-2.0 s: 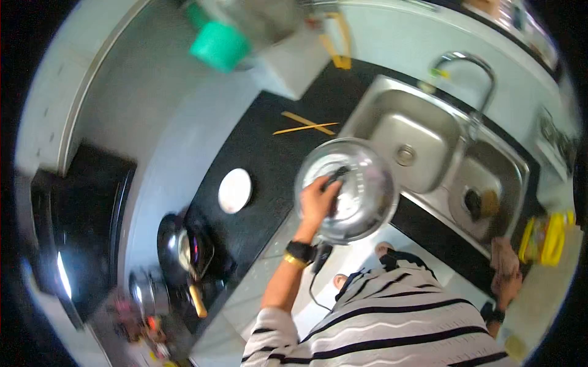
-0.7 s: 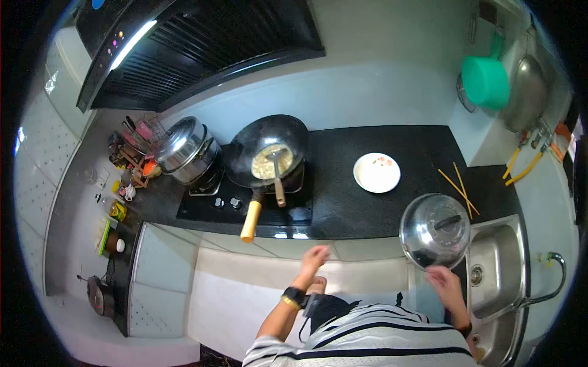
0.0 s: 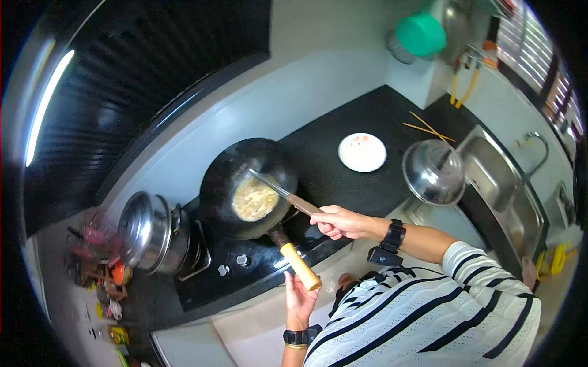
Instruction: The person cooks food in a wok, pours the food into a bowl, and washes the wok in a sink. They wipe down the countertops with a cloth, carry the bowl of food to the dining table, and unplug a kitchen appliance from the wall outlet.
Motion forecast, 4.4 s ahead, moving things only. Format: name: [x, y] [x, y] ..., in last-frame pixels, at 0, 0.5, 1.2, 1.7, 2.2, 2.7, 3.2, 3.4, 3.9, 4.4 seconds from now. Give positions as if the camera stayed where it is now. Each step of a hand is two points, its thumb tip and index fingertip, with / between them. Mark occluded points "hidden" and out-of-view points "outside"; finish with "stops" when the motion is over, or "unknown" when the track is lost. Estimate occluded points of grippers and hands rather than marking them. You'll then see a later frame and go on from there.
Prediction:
black wok with wooden handle: [249, 189] [261, 185] [259, 190] [248, 189] [249, 189] [253, 188] [277, 165] [291, 157] [303, 145] [310, 134]
metal spatula with wooden handle: [285, 194] [439, 159] [486, 199] hidden hidden hidden [471, 178] stops
left hand: [284, 271]/[304, 269] [296, 263]/[310, 259] [285, 264]/[308, 261] [243, 251]/[238, 261] [281, 267]/[292, 267] [321, 262]/[320, 260] [360, 247]/[357, 246] [372, 242]/[368, 241] [383, 230]/[380, 229] [386, 223]/[384, 223]
right hand: [315, 215]/[317, 223] [465, 210]/[457, 212] [500, 207]/[501, 204] [402, 238]/[398, 227] [291, 275]/[293, 270] [311, 280]/[307, 267] [348, 267]/[344, 254] [360, 261]/[355, 253] [375, 249]/[367, 241] [384, 237]/[382, 240]

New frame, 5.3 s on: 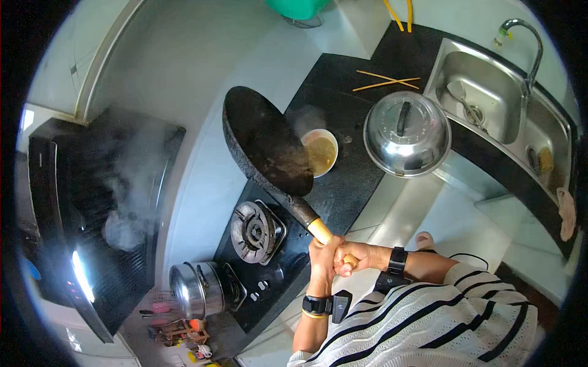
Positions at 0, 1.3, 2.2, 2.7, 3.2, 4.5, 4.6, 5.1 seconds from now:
black wok with wooden handle: [266, 145] [264, 140] [470, 70] [469, 84] [465, 96] [473, 86] stops
yellow-brown sponge: [546, 161] [546, 161] [546, 161] [546, 161] [548, 132] [491, 103] [478, 109] [485, 89]
left hand: [339, 235]/[336, 236] [345, 236]/[345, 237] [509, 143]/[509, 146] [499, 140]/[496, 139] [491, 150]/[485, 149] [484, 151]/[481, 152] stops
right hand: [336, 257]/[339, 259] [350, 262]/[355, 264] [500, 168]/[499, 166] [549, 155]/[549, 155] [551, 134]/[554, 126] [491, 96]/[491, 93] [476, 101]/[475, 100] [475, 77]/[478, 78]

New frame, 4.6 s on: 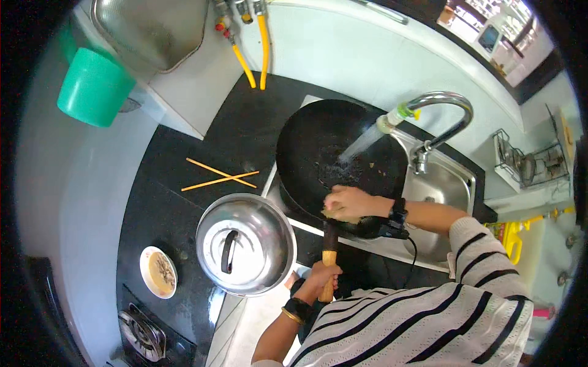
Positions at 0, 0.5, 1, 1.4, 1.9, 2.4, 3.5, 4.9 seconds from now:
black wok with wooden handle: [341, 162] [327, 166] [320, 160] [324, 155] [332, 145] [333, 137] [316, 141] [324, 140]
yellow-brown sponge: [338, 213] [356, 164] [349, 175] [323, 120] [328, 178] [335, 164] [306, 145] hidden
left hand: [341, 267]/[336, 268] [342, 268]/[338, 269] [340, 265]/[337, 267] [340, 265]/[336, 267] [315, 259]/[308, 259] [300, 252]/[290, 248] [298, 258]/[290, 255] [292, 301]/[278, 290]
right hand: [333, 212]/[333, 208] [343, 154]/[347, 154] [354, 175]/[346, 164] [328, 128]/[322, 119] [336, 185]/[329, 170] [339, 160]/[335, 159] [314, 145]/[318, 133] [400, 187]/[399, 179]

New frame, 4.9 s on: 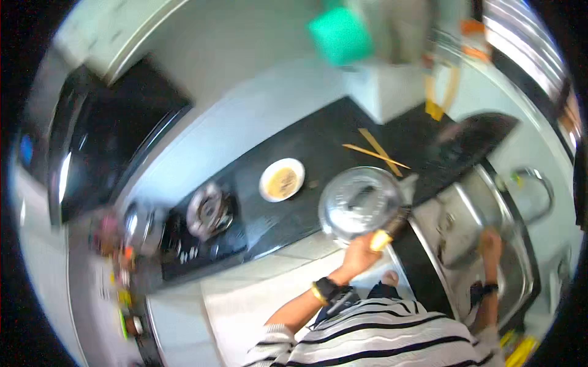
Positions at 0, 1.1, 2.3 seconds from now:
black wok with wooden handle: [464, 154] [174, 202] [215, 202]
left hand: [379, 248]/[376, 234] [204, 266]/[205, 263] [211, 262]/[227, 262]
right hand: [485, 238]/[487, 232] [204, 286]/[211, 282] [460, 354]/[470, 345]

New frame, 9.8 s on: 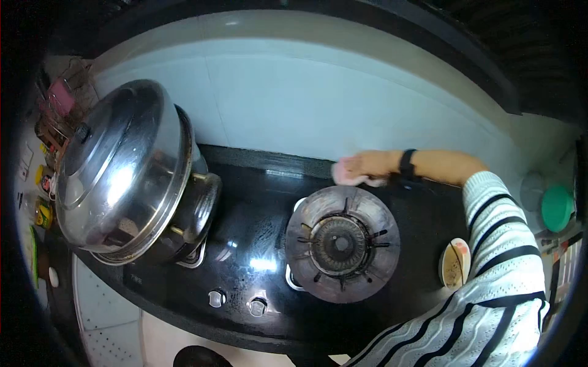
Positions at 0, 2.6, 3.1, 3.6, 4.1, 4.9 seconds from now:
black wok with wooden handle: hidden hidden [272, 215] [264, 225] [268, 224] [272, 182]
pink cloth: hidden hidden [464, 177] [400, 178] [426, 192] [414, 320]

